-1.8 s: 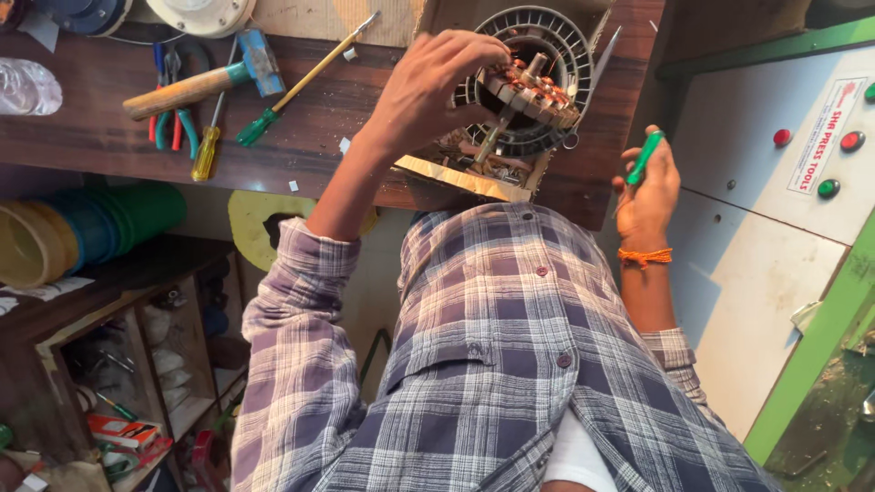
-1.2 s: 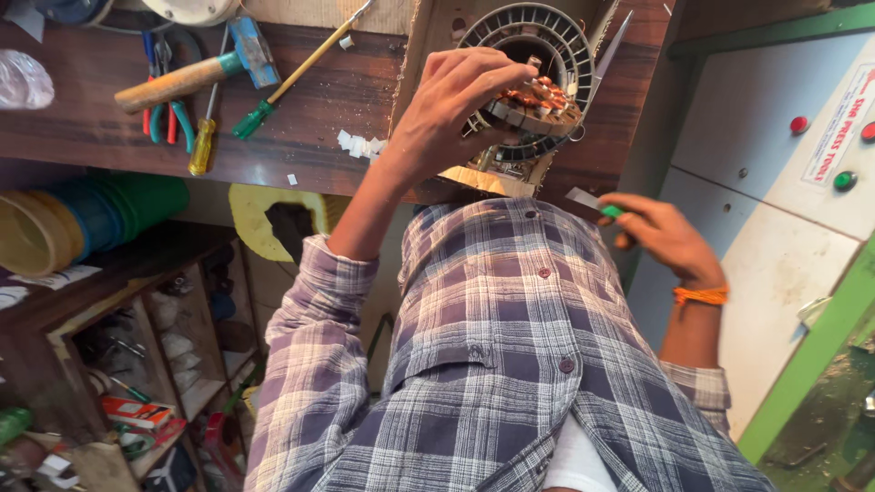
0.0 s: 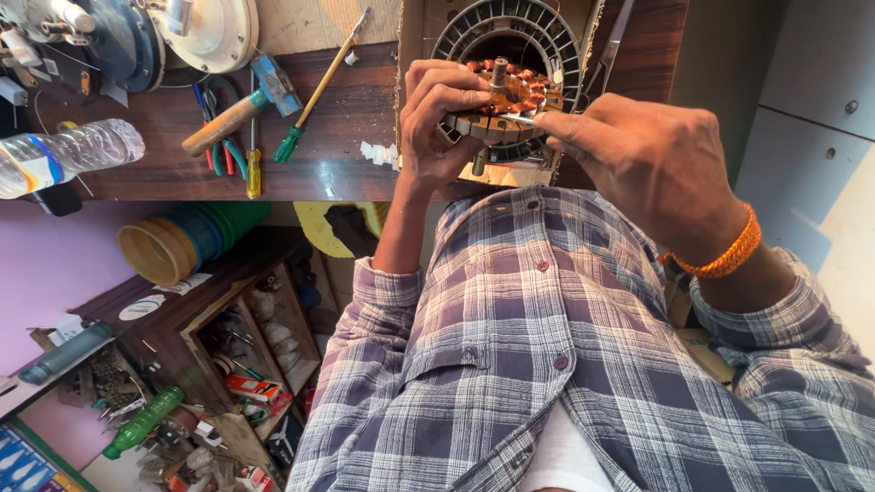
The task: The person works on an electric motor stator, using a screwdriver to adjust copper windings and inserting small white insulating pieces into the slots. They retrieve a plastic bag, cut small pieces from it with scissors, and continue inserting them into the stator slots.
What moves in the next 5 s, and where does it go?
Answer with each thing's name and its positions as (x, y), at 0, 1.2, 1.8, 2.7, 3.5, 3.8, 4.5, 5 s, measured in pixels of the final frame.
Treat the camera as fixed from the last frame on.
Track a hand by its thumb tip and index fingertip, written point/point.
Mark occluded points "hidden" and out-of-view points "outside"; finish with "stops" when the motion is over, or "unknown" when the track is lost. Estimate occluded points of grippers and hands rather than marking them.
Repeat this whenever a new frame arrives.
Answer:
motor stator with copper windings: (495, 104) (501, 107) (499, 111) (467, 125) (492, 112) (492, 113) (493, 123) (493, 108)
short green-handled screwdriver: (536, 123) (565, 132) (547, 117) hidden (517, 130) (516, 126) (504, 109) (508, 125)
left hand: (503, 137)/(485, 97) (506, 139)/(493, 100) (502, 147)/(491, 105) (476, 136)/(467, 99) (474, 144)/(473, 94) (479, 133)/(473, 99) (481, 132)/(477, 109) (482, 123)/(477, 100)
right hand: (552, 148)/(543, 122) (558, 147)/(552, 118) (563, 121)/(545, 115) (492, 119)/(486, 103) (558, 160)/(540, 122) (551, 152)/(538, 122) (544, 109)/(540, 103) (544, 149)/(522, 123)

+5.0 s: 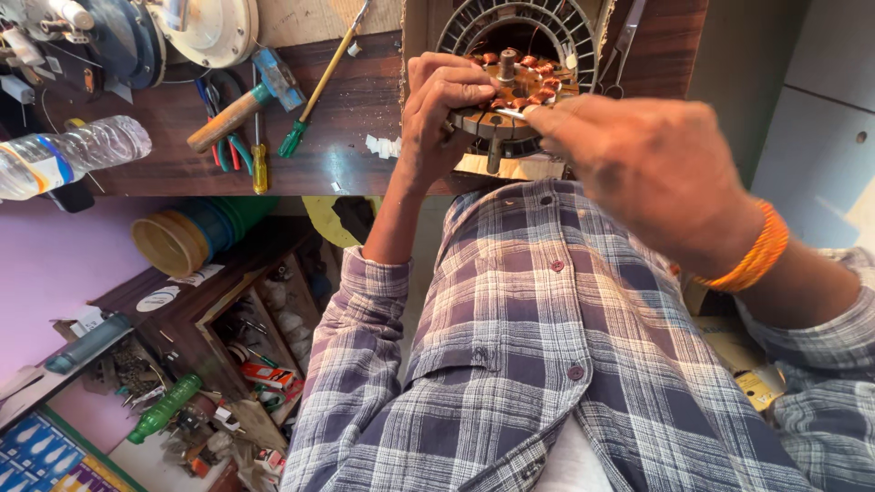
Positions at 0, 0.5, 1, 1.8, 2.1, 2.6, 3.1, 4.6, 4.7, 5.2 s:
motor stator with copper windings: (503, 96) (513, 104) (512, 98) (507, 86) (520, 90) (526, 81) (525, 77) (526, 8) (520, 24) (530, 7)
short green-handled screwdriver: (520, 116) (519, 68) (518, 122) (604, 168) (607, 152) (704, 132) (758, 84) hidden hidden hidden
left hand: (492, 112)/(486, 89) (488, 118)/(490, 94) (491, 115)/(489, 92) (492, 116)/(489, 76) (502, 117)/(513, 68) (511, 111)/(519, 80) (515, 132)/(495, 64) (506, 55)/(505, 10) (506, 62)/(508, 21) (517, 53)/(514, 16)
right hand: (559, 141)/(535, 114) (536, 80)/(507, 79) (546, 162)/(531, 118) (581, 184)/(583, 143) (590, 172)/(600, 131) (678, 134)/(695, 120) (763, 96)/(748, 71) (750, 54)/(754, 40) (815, 35)/(812, 26) (558, 55)/(537, 28)

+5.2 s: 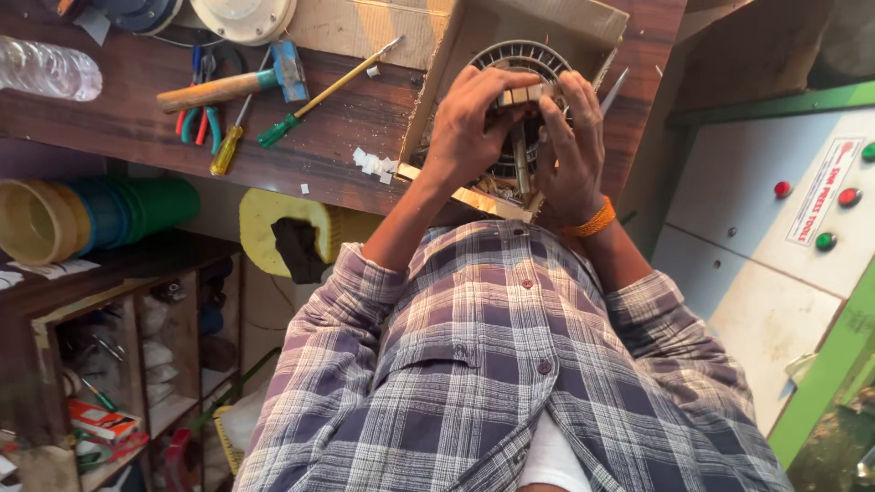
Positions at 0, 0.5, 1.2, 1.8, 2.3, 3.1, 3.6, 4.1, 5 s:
motor stator with copper windings: (520, 96) (525, 115) (509, 143) (509, 140) (513, 138) (549, 103) stops
metal scissors: (612, 93) (612, 93) (612, 93) (612, 93) hidden hidden hidden hidden (598, 167)
small white insulating piece: hidden hidden hidden hidden hidden (358, 137) (338, 185) (377, 234) (414, 262)
left hand: (521, 111)/(532, 79) (515, 129)/(530, 94) (498, 150)/(516, 123) (494, 150)/(500, 120) (505, 151)/(504, 121) (367, 161)/(351, 134) (355, 225)/(339, 189) (372, 234)/(378, 234) (413, 258)/(419, 256)
right hand: (546, 125)/(541, 97) (544, 130)/(544, 131) (530, 144)/(537, 164) (521, 148)/(522, 117) (523, 153)/(525, 111) (650, 242)/(641, 237) (596, 318)/(595, 315) (604, 371)/(599, 373) (596, 195)/(611, 176)

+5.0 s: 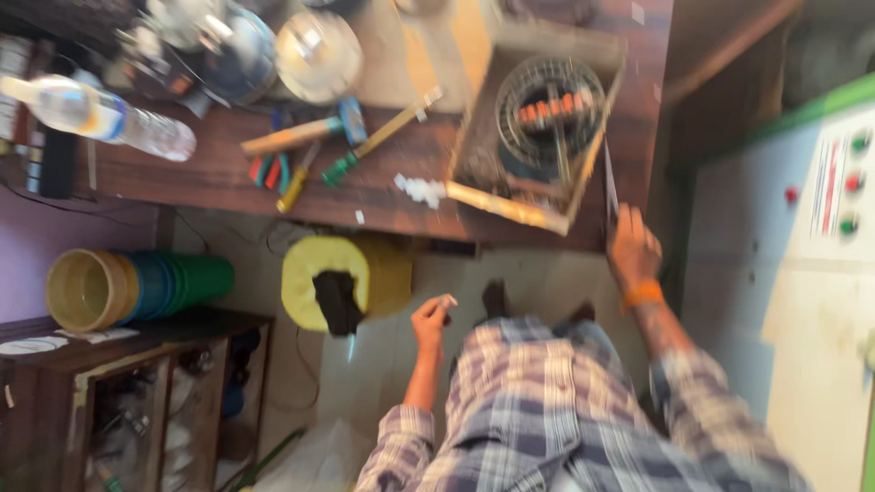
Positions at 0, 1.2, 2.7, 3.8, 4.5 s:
metal scissors: (611, 194) (692, 196) (617, 215) hidden hidden
small white insulating piece: (450, 299) (663, 170) (597, 163) (582, 205) (578, 203)
left hand: (449, 295)/(454, 294) (653, 164)/(657, 164) (592, 152)/(593, 159) (574, 206)/(577, 200) (572, 208)/(574, 203)
right hand: (614, 224)/(624, 206) (675, 248)/(661, 235) (624, 285)/(603, 256) (603, 213)/(599, 191) (586, 209)/(587, 195)

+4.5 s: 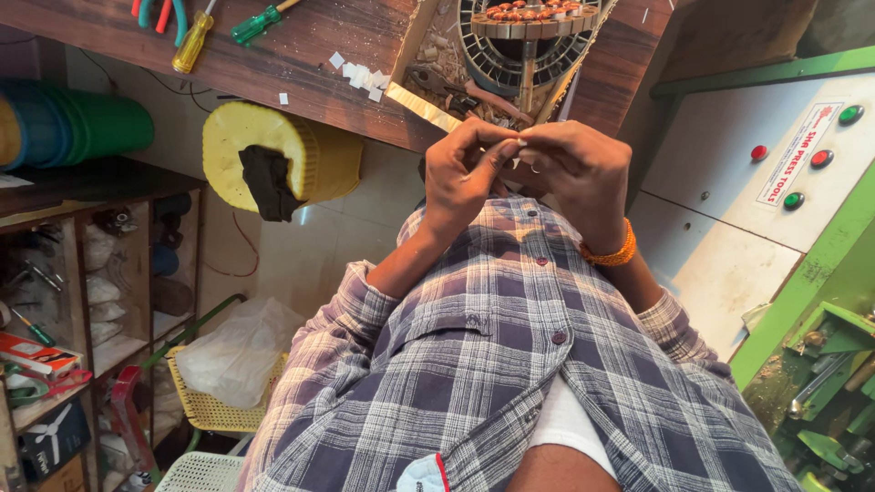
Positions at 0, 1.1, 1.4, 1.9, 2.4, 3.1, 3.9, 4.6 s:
motor stator with copper windings: (533, 19) (533, 19) (533, 19) (533, 19) (533, 19) (533, 19) (521, 73) (517, 30)
small white insulating piece: (521, 142) (518, 138) (514, 141) (510, 146) (505, 151) (520, 149) (573, 97) (539, 38)
left hand: (513, 145)/(517, 139) (512, 144)/(512, 135) (503, 157)/(509, 152) (500, 158)/(494, 159) (501, 161)/(504, 143) (510, 171)/(507, 153) (510, 103)/(533, 43) (527, 51)/outside
right hand: (527, 151)/(531, 135) (526, 140)/(528, 133) (506, 163)/(523, 157) (513, 159)/(510, 148) (515, 153)/(517, 144) (531, 149)/(529, 154) (576, 89)/(587, 90) (558, 45)/(548, 32)

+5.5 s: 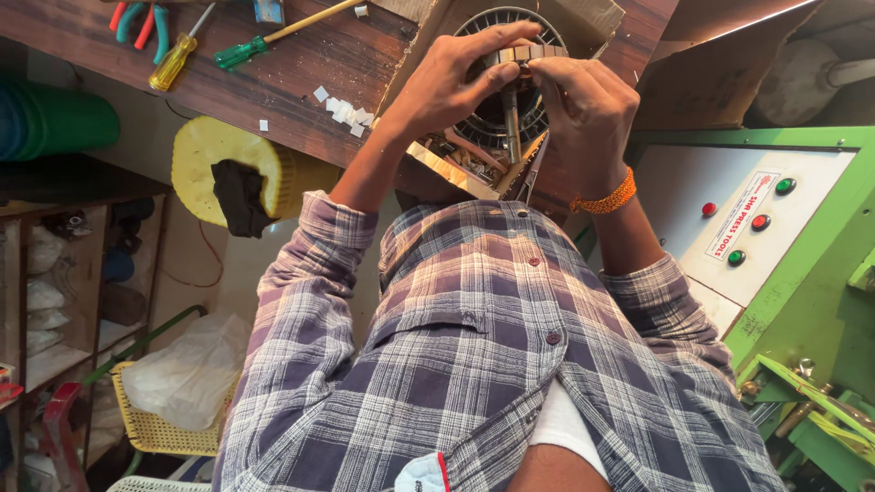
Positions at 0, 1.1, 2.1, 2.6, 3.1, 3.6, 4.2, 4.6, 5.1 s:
motor stator with copper windings: (517, 59) (528, 64) (543, 63) (531, 102) (518, 104) (515, 101) (512, 112) (510, 108) (511, 97)
small white insulating piece: (528, 64) (537, 75) (542, 76) hidden hidden hidden hidden hidden hidden
left hand: (519, 69)/(537, 18) (535, 86)/(539, 53) (541, 83)/(544, 62) (512, 122)/(541, 86) (527, 124)/(509, 82) (520, 112)/(503, 82) (516, 121)/(500, 95) (512, 121)/(497, 95) (497, 117)/(501, 99)
right hand: (537, 72)/(539, 62) (555, 92)/(547, 79) (550, 89)/(544, 73) (531, 114)/(561, 115) (525, 117)/(530, 83) (528, 115)/(526, 81) (524, 127)/(528, 82) (515, 119)/(522, 92) (544, 128)/(547, 72)

